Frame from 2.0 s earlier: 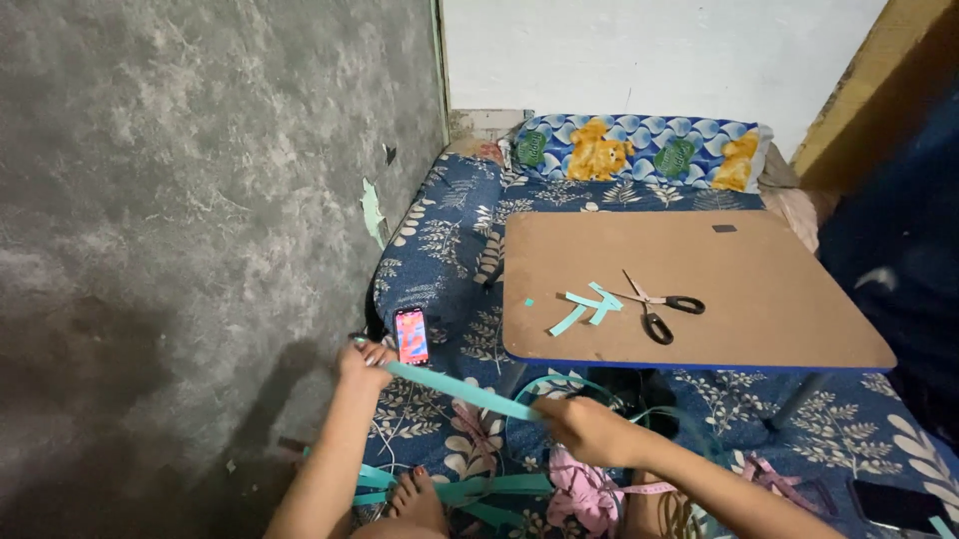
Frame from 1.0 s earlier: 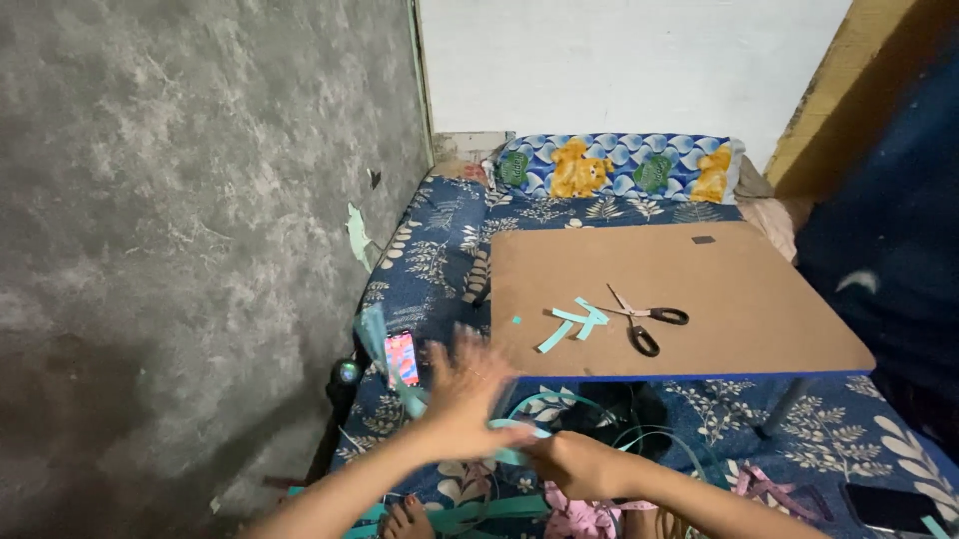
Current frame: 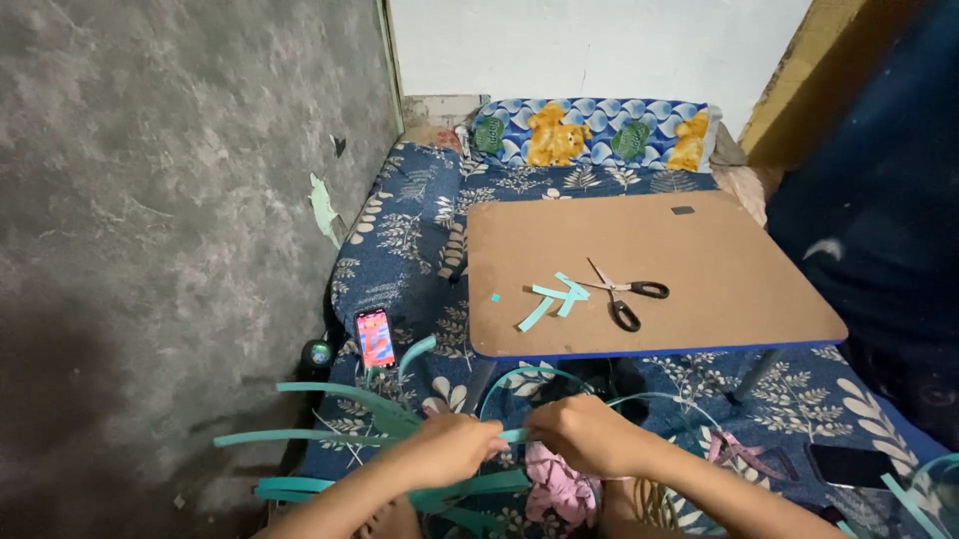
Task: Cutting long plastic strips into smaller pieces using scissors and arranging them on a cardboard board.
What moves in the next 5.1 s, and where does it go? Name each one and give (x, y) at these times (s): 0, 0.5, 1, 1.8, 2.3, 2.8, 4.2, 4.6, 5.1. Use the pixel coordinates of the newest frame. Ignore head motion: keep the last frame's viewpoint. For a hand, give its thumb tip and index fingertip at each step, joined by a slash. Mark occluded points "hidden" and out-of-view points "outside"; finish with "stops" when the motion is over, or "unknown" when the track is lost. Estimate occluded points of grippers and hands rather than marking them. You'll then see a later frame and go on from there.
bundle of long teal plastic strips: (457, 443) (436, 437) (389, 426) (360, 423) (363, 356) (428, 350) (456, 349) (456, 351) (448, 349)
black-handled scissors: (622, 293) (622, 293) (622, 293) (622, 293) (622, 289) (732, 275) (561, 321) (563, 321) (591, 304)
long curved teal strip offcut: hidden hidden hidden hidden (629, 393) (655, 239) (687, 266) (694, 276) (690, 293)
left hand: (495, 447)/(478, 454) (504, 434)/(486, 441) (484, 426)/(479, 429) (500, 424)/(490, 424) (513, 365)/(498, 373) (514, 273)/(511, 292) (524, 302)/(505, 314) (523, 303)/(507, 316) (516, 296)/(504, 310)
right hand: (531, 434)/(544, 447) (525, 419)/(532, 414) (526, 412)/(524, 406) (517, 425)/(515, 421) (639, 308)/(641, 287) (729, 278)/(726, 264) (557, 336)/(549, 344) (556, 338)/(546, 342) (577, 323)/(587, 311)

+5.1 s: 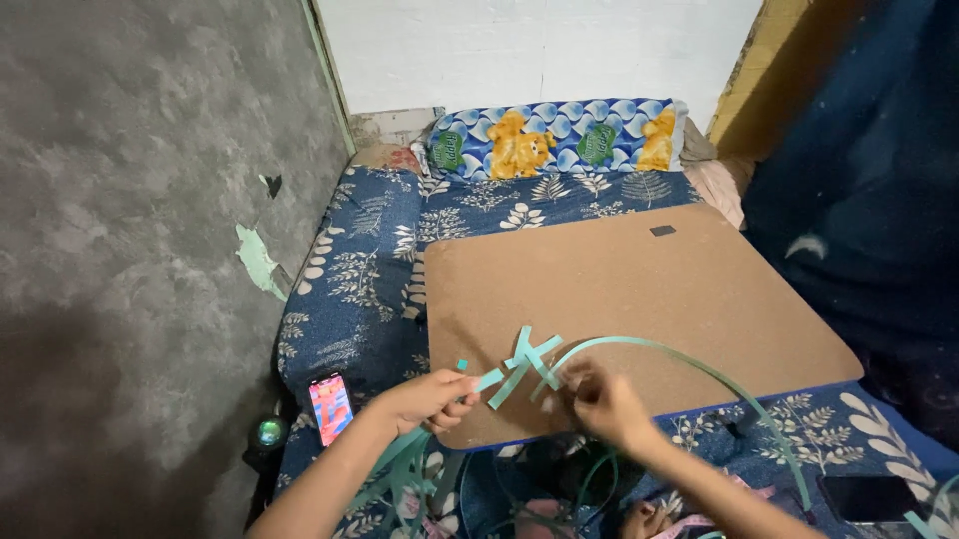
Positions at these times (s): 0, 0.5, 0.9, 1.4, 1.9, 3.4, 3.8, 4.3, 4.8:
bundle of long teal plastic strips: (399, 467) outside outside outside outside outside outside outside outside
black-handled scissors: (572, 388) (645, 297) (648, 334) stops
long curved teal strip offcut: (704, 368) (704, 368) (679, 398) hidden hidden hidden hidden hidden hidden
left hand: (481, 381)/(467, 403) (465, 433)/(450, 469) (451, 451)/(461, 488) (435, 502)/(464, 506) (452, 504)/(474, 462) (485, 519)/(510, 536) (484, 517)/(497, 511) outside outside
right hand: (558, 403)/(569, 383) (609, 338)/(607, 334) (565, 371)/(558, 360) outside outside (494, 519)/(560, 517) outside/(534, 525) (510, 533)/(498, 479) (509, 537)/(494, 530)

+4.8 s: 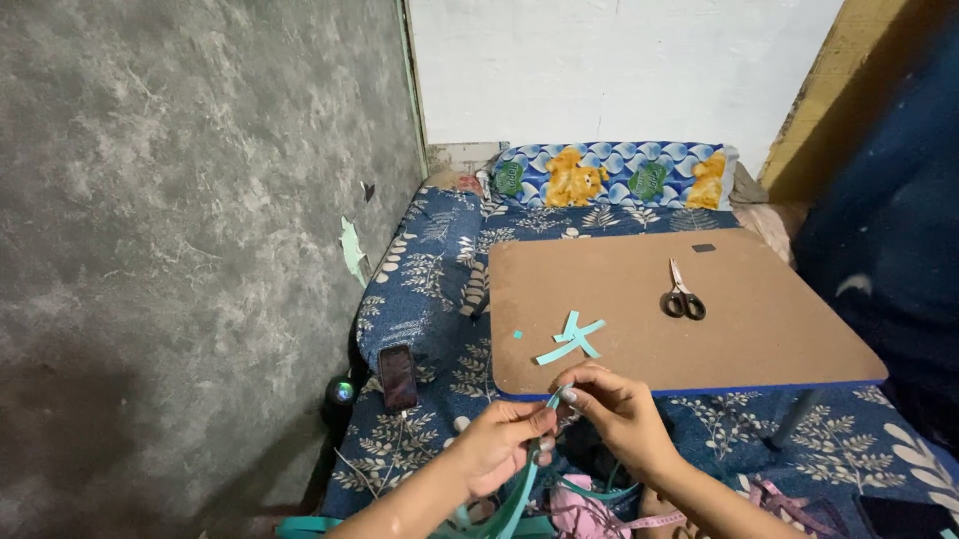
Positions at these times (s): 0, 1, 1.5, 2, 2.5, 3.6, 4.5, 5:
bundle of long teal plastic strips: (521, 491) (498, 479) (505, 490) (504, 474) (509, 461) (501, 465) (500, 464) (491, 467)
left hand: (555, 418)/(565, 420) (544, 384)/(559, 397) (553, 390)/(559, 393) (547, 385)/(540, 403) (547, 387)/(547, 401) (539, 382)/(531, 405) (536, 382)/(530, 403) (544, 391)/(538, 403)
right hand: (565, 391)/(555, 389) (571, 372)/(574, 360) (563, 371)/(564, 367) (569, 373)/(567, 351) (569, 377)/(574, 368) (566, 374)/(566, 379) (565, 374)/(562, 380) (562, 376)/(557, 380)

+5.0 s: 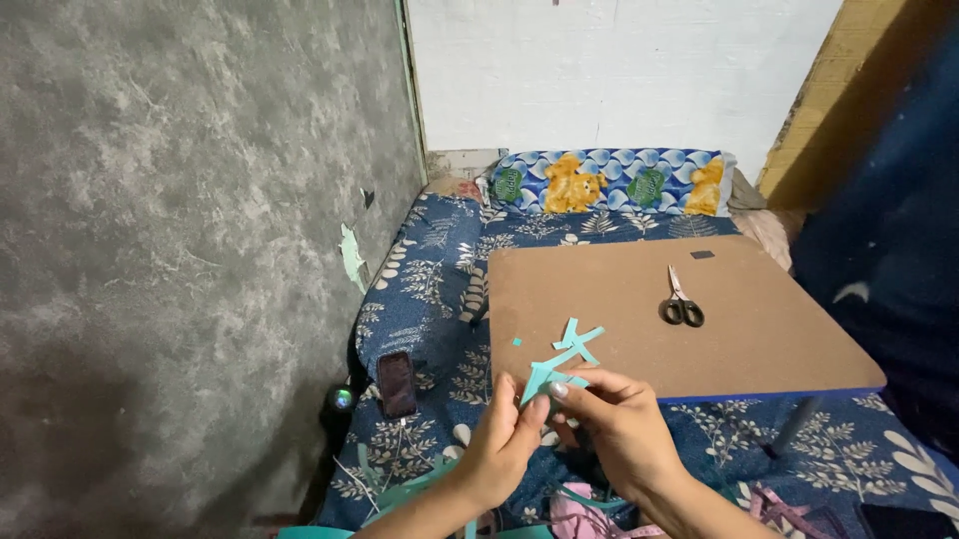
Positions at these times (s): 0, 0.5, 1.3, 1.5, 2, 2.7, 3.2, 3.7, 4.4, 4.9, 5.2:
bundle of long teal plastic strips: (487, 476) (486, 474) (460, 470) (458, 483) (498, 503) (522, 458) (526, 459) (463, 388) (456, 374) (445, 364) (488, 377)
short teal strip offcut: hidden hidden hidden hidden hidden hidden hidden hidden hidden (642, 431) (642, 378)
left hand: (540, 400)/(535, 412) (538, 397)/(528, 415) (538, 392)/(536, 405) (538, 397)/(546, 403) (549, 392)/(565, 409) (517, 371)/(538, 380) (468, 350)/(495, 360) (344, 270)/(378, 276) (271, 265)/(298, 267) (264, 298)/(280, 295) (317, 360)/(312, 364)
right hand: (558, 384)/(554, 389) (557, 388)/(561, 394) (554, 389)/(547, 362) (551, 389)/(546, 366) (550, 385)/(549, 370) (537, 405)/(522, 374) (500, 432)/(477, 404) (510, 446)/(490, 440) (539, 426)/(517, 379) (527, 405)/(546, 391) (551, 384)/(549, 366)

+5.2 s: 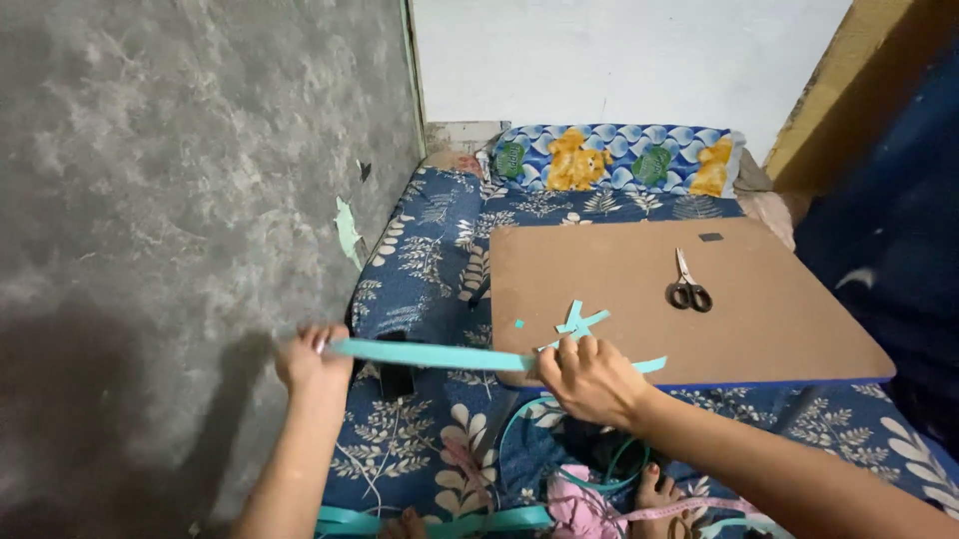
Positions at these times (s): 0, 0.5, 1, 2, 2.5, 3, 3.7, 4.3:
bundle of long teal plastic strips: (487, 361) (488, 393) (488, 395) (484, 372) (494, 380) (485, 382) (481, 385) (489, 383)
black-handled scissors: (688, 286) (688, 286) (688, 286) (688, 286) (688, 286) (684, 277) (635, 382) (594, 376)
short teal strip offcut: (650, 365) (607, 343) (614, 346) hidden hidden (595, 360) (590, 318) (594, 326)
left hand: (307, 338)/(301, 343) (446, 381)/(438, 403) (562, 342)/(557, 358) (579, 347)/(570, 371) (578, 361)/(562, 380) (564, 355)/(552, 370) (548, 326)/(559, 339) (554, 328)/(574, 331)
right hand: (554, 370)/(553, 351) (525, 368)/(539, 357) (543, 368)/(552, 367) (582, 361)/(572, 326) (591, 353)/(587, 343) (664, 280)/(665, 292) (637, 397)/(637, 378) (593, 376)/(581, 383)

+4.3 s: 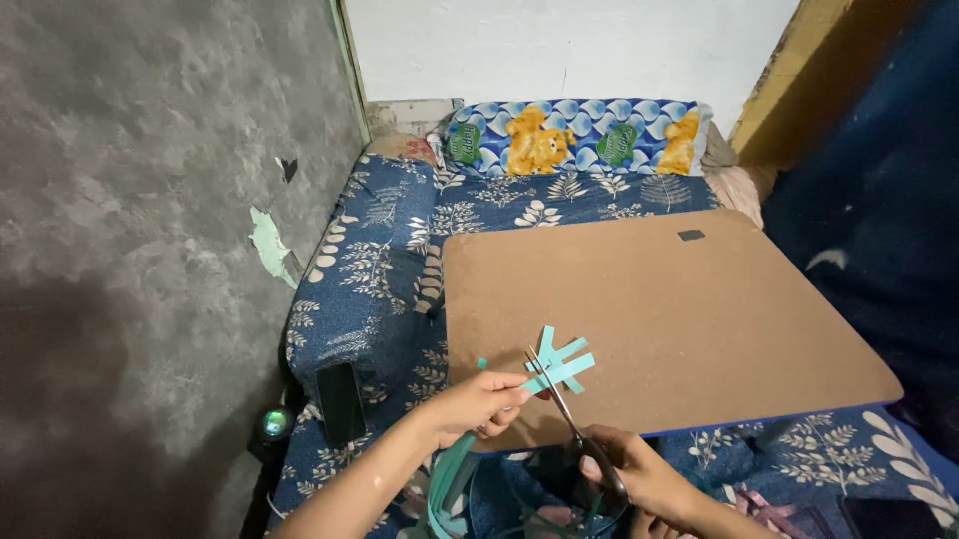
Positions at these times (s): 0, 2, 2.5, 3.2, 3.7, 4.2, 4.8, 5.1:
bundle of long teal plastic strips: (447, 476) hidden hidden outside outside outside outside outside
black-handled scissors: (577, 431) (645, 352) stops
short teal strip offcut: (574, 365) (556, 358) stops
single teal plastic strip: hidden hidden hidden (714, 528) outside outside outside outside

